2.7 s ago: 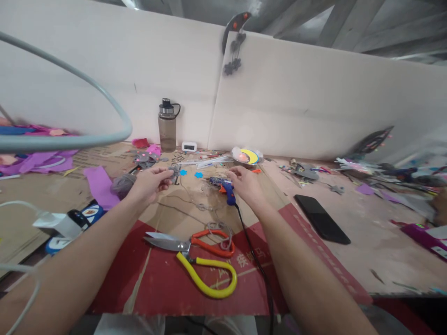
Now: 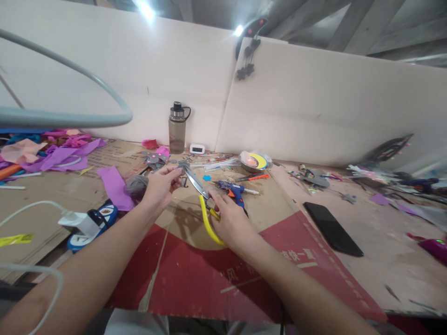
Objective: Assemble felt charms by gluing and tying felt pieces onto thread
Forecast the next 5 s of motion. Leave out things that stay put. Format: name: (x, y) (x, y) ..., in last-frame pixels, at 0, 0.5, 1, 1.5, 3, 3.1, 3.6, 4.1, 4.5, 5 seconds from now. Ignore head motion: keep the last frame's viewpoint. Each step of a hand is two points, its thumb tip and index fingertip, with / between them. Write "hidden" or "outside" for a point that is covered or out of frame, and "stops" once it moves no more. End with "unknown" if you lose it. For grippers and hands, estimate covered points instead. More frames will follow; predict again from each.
scissors with yellow and red handles: (205, 198) (207, 198) (208, 198) (208, 198) (201, 243) stops
blue hot glue gun: (235, 190) (235, 190) (235, 190) (235, 190) (235, 190) (235, 190) (235, 190) (234, 191) (239, 184) (236, 177)
small gray felt star charm: (184, 166) (186, 166) (186, 167) (187, 169) (208, 185) (208, 183) (211, 188) (195, 176) (198, 177) (193, 174)
length of gray thread: hidden hidden hidden hidden (223, 221) (224, 221) (226, 220) (213, 208) stops
left hand: (184, 169)/(180, 171) (187, 170)/(182, 172) (189, 171)/(185, 174) (189, 172)/(186, 173) (208, 183)/(205, 188) (208, 184)/(204, 189) (211, 188)/(207, 192) (193, 176)/(190, 180) (195, 177)/(192, 182) (191, 176)/(188, 178)
right hand: (212, 213)/(208, 191) (214, 211)/(210, 190) (214, 212)/(211, 190) (214, 213)/(211, 192) (209, 186)/(213, 189) (208, 186)/(212, 189) (210, 186)/(213, 191) (238, 184)/(240, 192) (234, 193)/(235, 196) (227, 191)/(225, 187)

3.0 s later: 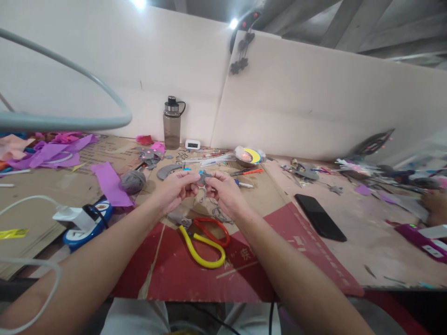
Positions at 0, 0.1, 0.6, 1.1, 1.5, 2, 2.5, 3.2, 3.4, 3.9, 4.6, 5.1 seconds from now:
blue hot glue gun: (236, 182) (236, 182) (236, 182) (229, 184) (233, 177) (229, 169) (222, 173) (219, 174) stops
small gray felt star charm: (203, 179) (203, 177) (206, 181) (190, 170) (193, 172) (188, 169) stops
length of gray thread: (218, 212) (218, 212) (220, 212) (208, 201) stops
left hand: (203, 177)/(200, 181) (203, 177)/(199, 183) (206, 181)/(202, 185) (189, 171)/(185, 174) (190, 171)/(187, 176) (186, 170)/(183, 173) (186, 170)/(184, 173) (185, 170)/(184, 172) stops
right hand: (203, 179)/(208, 182) (203, 179)/(206, 182) (205, 179)/(208, 185) (232, 177)/(235, 186) (229, 186)/(230, 190) (222, 184)/(220, 180) (217, 187)/(215, 182) stops

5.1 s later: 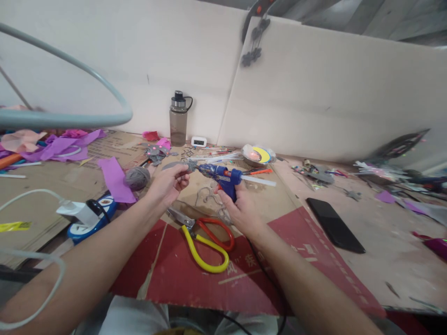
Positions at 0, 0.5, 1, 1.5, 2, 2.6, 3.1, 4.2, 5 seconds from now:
blue hot glue gun: (226, 175) (227, 175) (227, 175) (227, 176) (227, 176) (243, 180) (258, 199) stops
small gray felt star charm: (191, 167) (191, 167) (191, 167) (191, 167) (192, 167) (192, 168) (201, 172) (212, 180) (205, 181)
length of gray thread: (210, 200) (210, 200) (211, 200) (211, 201) (211, 200) (213, 203) (217, 209) stops
left hand: (188, 167)/(186, 169) (188, 167)/(186, 168) (187, 167)/(185, 169) (187, 168)/(186, 169) (188, 168)/(186, 169) (190, 167)/(188, 169) (204, 173)/(197, 174) (218, 187)/(210, 183) (207, 177)/(199, 182)
right hand: (221, 189)/(218, 181) (220, 189)/(217, 182) (220, 189)/(219, 182) (221, 190)/(218, 182) (220, 190)/(217, 182) (239, 185)/(240, 191) (239, 170)/(237, 166) (221, 178)/(220, 184) (229, 175)/(228, 181)

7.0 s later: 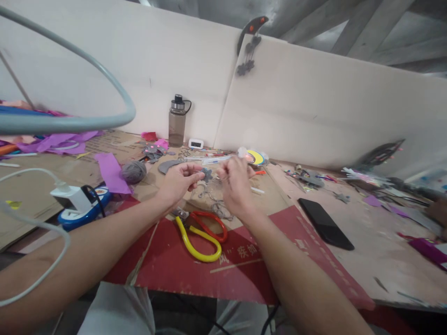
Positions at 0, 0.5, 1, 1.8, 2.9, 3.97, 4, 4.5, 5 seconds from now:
small gray felt star charm: (206, 174) (198, 175) (204, 187) (201, 191) (199, 189) (206, 190) (206, 190) (201, 192) (204, 187)
left hand: (208, 173)/(202, 170) (199, 172)/(194, 172) (206, 172)/(204, 177) (199, 176)/(201, 181) (205, 169)/(199, 180) (206, 164)/(205, 175) (204, 162)/(205, 173) (208, 190)/(202, 182) (203, 190)/(207, 187)
right hand: (220, 167)/(219, 173) (219, 168)/(219, 174) (217, 171)/(210, 171) (208, 175)/(204, 184) (208, 176)/(206, 170) (213, 171)/(216, 178) (215, 170)/(217, 177) (224, 163)/(224, 168) (227, 166)/(224, 164)

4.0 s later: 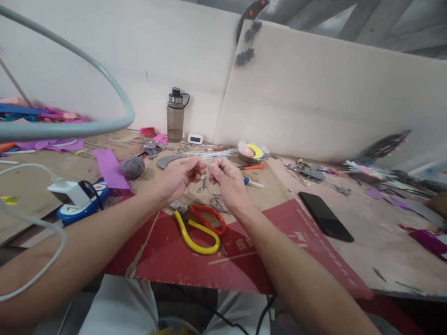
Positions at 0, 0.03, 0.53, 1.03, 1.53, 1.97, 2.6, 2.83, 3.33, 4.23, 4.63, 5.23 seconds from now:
small gray felt star charm: (204, 184) (204, 184) (200, 186) (203, 182) (202, 179) (197, 170) (200, 165) (192, 157) (190, 153) (206, 165) (204, 167) (200, 165)
left hand: (203, 158)/(202, 168) (200, 155)/(202, 167) (206, 184)/(200, 176) (202, 185)/(206, 182) (198, 185)/(204, 182) (198, 169)/(197, 164) (199, 166)/(195, 165) (190, 158)/(186, 158) (187, 155)/(184, 154) (205, 166)/(200, 163) (205, 171)/(200, 175) (202, 165)/(196, 169)
right hand: (210, 164)/(213, 172) (212, 163)/(215, 171) (221, 157)/(221, 162) (224, 159)/(221, 157) (227, 169)/(224, 167) (223, 167)/(220, 170) (209, 169)/(210, 174) (220, 164)/(221, 173) (203, 175)/(198, 178) (212, 165)/(212, 171) (210, 166)/(210, 165) (231, 156)/(229, 167)

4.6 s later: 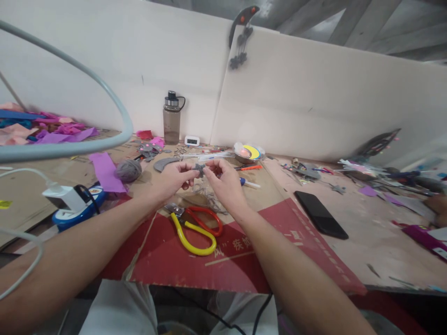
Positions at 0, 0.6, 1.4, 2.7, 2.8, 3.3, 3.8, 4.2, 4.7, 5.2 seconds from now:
small gray felt star charm: (200, 169) (196, 167) (201, 171) (198, 174) (199, 174) (198, 174) (200, 175) (199, 173) (191, 182) (188, 180)
left hand: (201, 173)/(196, 177) (198, 167)/(192, 171) (203, 173)/(199, 171) (198, 179)/(197, 178) (198, 178)/(197, 178) (196, 179)/(194, 178) (197, 178)/(196, 178) (196, 176)/(196, 176) (189, 182)/(192, 179) (189, 177)/(190, 181)
right hand: (206, 168)/(206, 167) (226, 158)/(224, 168) (204, 173)/(205, 178) (206, 171)/(204, 175) (207, 172)/(206, 176) (221, 159)/(218, 163) (208, 171)/(206, 174) (226, 157)/(224, 168) (207, 170)/(206, 171) (204, 171)/(204, 176)

